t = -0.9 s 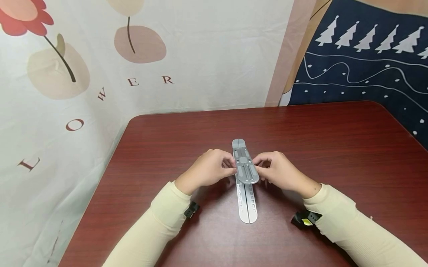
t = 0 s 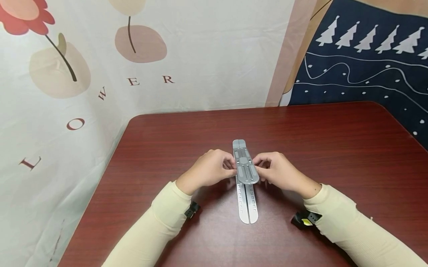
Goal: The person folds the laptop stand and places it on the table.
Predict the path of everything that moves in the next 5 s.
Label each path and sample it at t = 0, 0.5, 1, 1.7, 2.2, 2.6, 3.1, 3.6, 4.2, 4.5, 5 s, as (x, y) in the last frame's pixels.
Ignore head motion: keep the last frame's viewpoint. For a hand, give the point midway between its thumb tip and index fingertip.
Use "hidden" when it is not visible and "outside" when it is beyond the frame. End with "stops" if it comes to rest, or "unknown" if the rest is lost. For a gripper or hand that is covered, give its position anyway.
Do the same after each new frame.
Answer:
right hand: (246, 170) (248, 170) (246, 169) (247, 169) (247, 165) (245, 164) (245, 165) (244, 165) (247, 162) stops

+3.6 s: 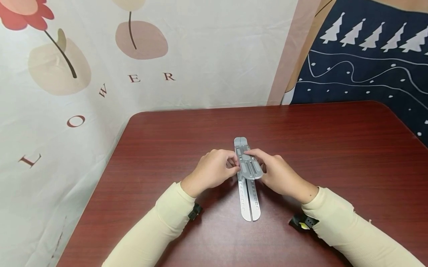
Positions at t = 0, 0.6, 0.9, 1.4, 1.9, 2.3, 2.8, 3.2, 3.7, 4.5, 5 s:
right hand: (245, 165) (248, 162) (249, 161) (249, 161) (247, 163) (247, 162) (248, 161) (247, 163) (247, 163) (248, 169) (246, 176)

